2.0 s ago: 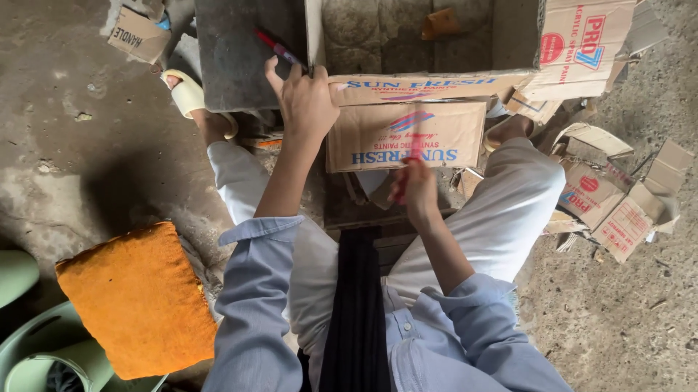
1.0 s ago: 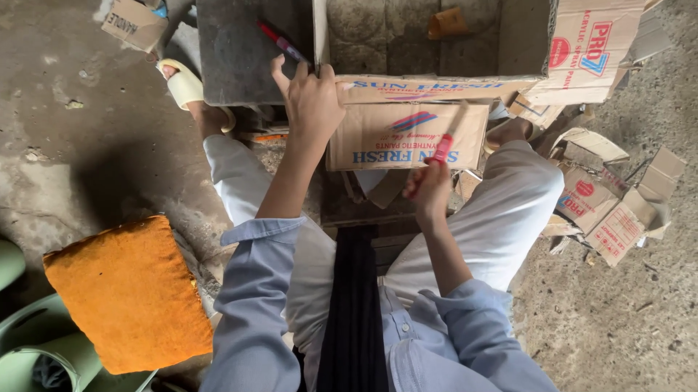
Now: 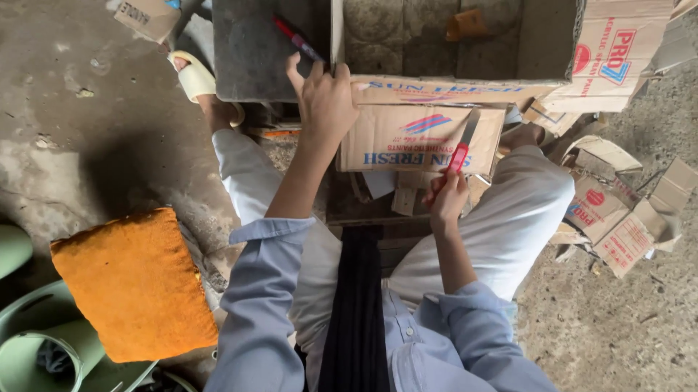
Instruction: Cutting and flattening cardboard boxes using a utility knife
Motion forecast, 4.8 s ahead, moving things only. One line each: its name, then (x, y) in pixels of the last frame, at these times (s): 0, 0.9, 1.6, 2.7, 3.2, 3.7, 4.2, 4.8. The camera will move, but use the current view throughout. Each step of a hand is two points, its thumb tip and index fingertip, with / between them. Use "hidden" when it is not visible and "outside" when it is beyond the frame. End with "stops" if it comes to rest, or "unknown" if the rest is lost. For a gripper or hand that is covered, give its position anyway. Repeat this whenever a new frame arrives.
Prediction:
red utility knife: (459, 157) (418, 145) (380, 164) (402, 174) (410, 156) (406, 145) (403, 142) (408, 149)
brown cardboard box: (453, 49) (471, 46) (471, 49) (471, 55) (466, 50) (466, 49) (467, 44) (468, 33)
Sun Fresh cardboard flap: (421, 138) (433, 145) (432, 156) (453, 175) (429, 174) (421, 165) (409, 166) (388, 172)
left hand: (362, 80)/(342, 88) (367, 76)/(357, 85) (385, 92)/(360, 96) (399, 127)/(373, 130) (381, 106)/(362, 107) stops
right hand: (452, 171)/(442, 176) (418, 152)/(414, 164) (378, 176)/(369, 182) (403, 175)/(389, 181) (411, 162)/(407, 155) (403, 143)/(400, 137) (405, 140)/(406, 149) (417, 152)/(405, 149)

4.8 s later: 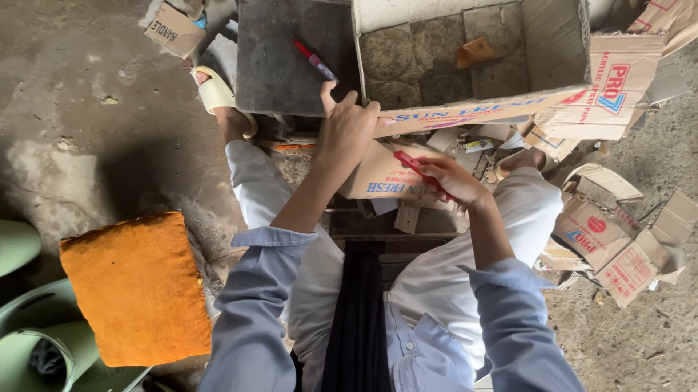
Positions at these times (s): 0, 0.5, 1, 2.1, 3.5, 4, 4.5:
red utility knife: (412, 164) (398, 178) (392, 180) (392, 213) (460, 146) (485, 116) (577, 141)
brown cardboard box: (471, 61) (472, 65) (472, 68) (472, 67) (446, 80) (448, 79) (440, 74)
Sun Fresh cardboard flap: (393, 174) (357, 202) (381, 189) (374, 191) stops
left hand: (389, 122)/(369, 121) (387, 123)/(372, 118) (391, 118)/(370, 122) (385, 121)/(369, 117) (331, 125)/(338, 129) (334, 132)/(339, 136) (344, 147)/(341, 132)
right hand: (420, 168)/(409, 165) (403, 180)/(389, 173) (394, 179)/(392, 191) (392, 228)/(391, 219) (463, 172)/(469, 151) (485, 147)/(492, 123) (540, 165)/(574, 155)

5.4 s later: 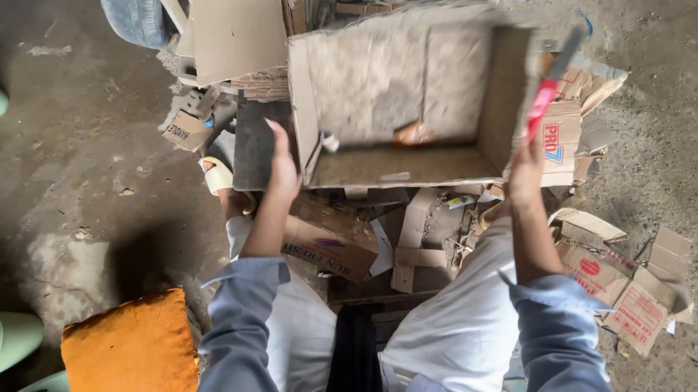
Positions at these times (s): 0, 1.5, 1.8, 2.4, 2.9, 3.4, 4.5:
red utility knife: (544, 96) (444, 239) (409, 178) (385, 160) (379, 164) (391, 191) (413, 250)
brown cardboard box: (406, 98) (399, 159) (397, 171) (384, 170) (380, 170) (380, 168) (384, 175)
left hand: (275, 117)/(298, 117) (371, 119)/(343, 81) (377, 144)/(358, 107) (365, 146)/(352, 113) (357, 143)/(341, 115) (357, 144)/(340, 115) (359, 146)/(343, 127)
right hand: (520, 128)/(538, 111) (436, 260)/(431, 251) (412, 205)/(416, 178) (395, 185)/(389, 161) (391, 190)/(382, 166) (407, 225)/(396, 199) (430, 279)/(414, 249)

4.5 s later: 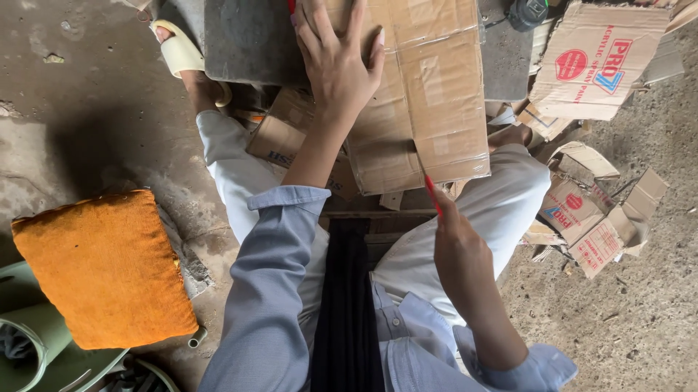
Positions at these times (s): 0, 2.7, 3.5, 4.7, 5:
red utility knife: (430, 187) (472, 239) (420, 66) (421, 179) (431, 187)
brown cardboard box: (406, 82) hidden (417, 91) (409, 87) (411, 85)
right hand: (444, 222)/(432, 187) (490, 276)/(482, 246) (428, 107)/(428, 71) (434, 209)/(424, 173) (437, 221)/(439, 198)

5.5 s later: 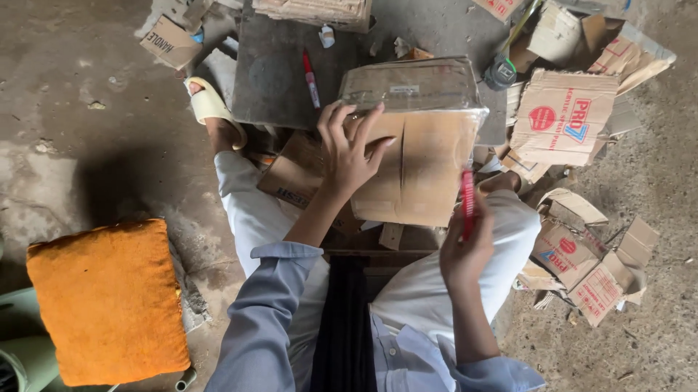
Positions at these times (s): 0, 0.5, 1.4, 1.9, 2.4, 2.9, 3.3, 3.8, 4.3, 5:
red utility knife: (468, 196) (542, 195) (548, 207) (570, 212) (577, 204) (575, 200) (585, 197) (601, 212) (607, 249) (607, 218)
brown cardboard box: (412, 142) (435, 153) (480, 88) (475, 91) (472, 90) (470, 93) (471, 95) (472, 90) (473, 91) (486, 99)
left hand: (394, 139)/(381, 108) (417, 168)/(351, 122) (539, 39)/outside (580, 47)/outside (577, 43)/outside (583, 50)/outside (585, 53)/outside (569, 37)/outside (571, 38)/outside (597, 69)/outside
right hand: (462, 214)/(473, 198) (517, 215)/(522, 207) (546, 248)/(577, 227) (579, 252)/(600, 236) (585, 237)/(609, 220) (587, 236)/(608, 216) (600, 237)/(621, 212) (627, 257)/(637, 226) (649, 295)/(638, 255) (642, 258)/(632, 216)

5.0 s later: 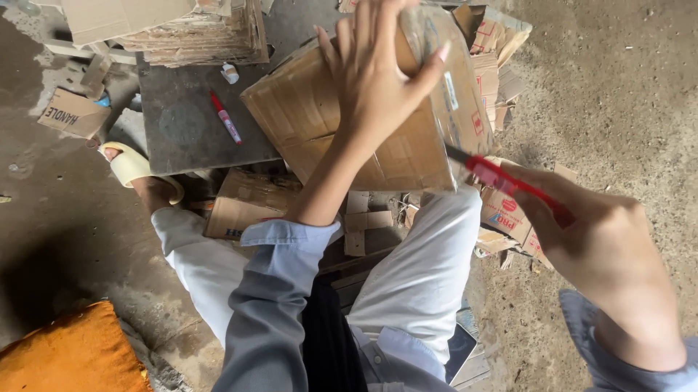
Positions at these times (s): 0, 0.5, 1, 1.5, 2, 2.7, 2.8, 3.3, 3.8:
red utility knife: (494, 176) (504, 115) (495, 120) (496, 127) (484, 175) (433, 200) (430, 197) (419, 200) (442, 181)
brown cardboard box: (371, 100) (380, 125) (380, 121) (386, 126) (386, 122) (369, 91) (366, 91) (360, 91) (347, 81)
left hand: (447, 55)/(405, 1) (426, 78)/(405, 12) (459, 120)/(413, 24) (425, 99)/(422, 56) (434, 63)/(418, 50) (395, 178)/(394, 135) (386, 183)/(385, 149) (376, 167)/(358, 157) (379, 153)/(363, 128)
right hand: (528, 203)/(510, 170) (537, 134)/(534, 108) (526, 141)/(524, 118) (524, 153)/(521, 125) (503, 203)/(492, 171) (464, 228)/(449, 194) (461, 226)/(442, 192) (459, 232)/(440, 198) (486, 210)/(471, 182)

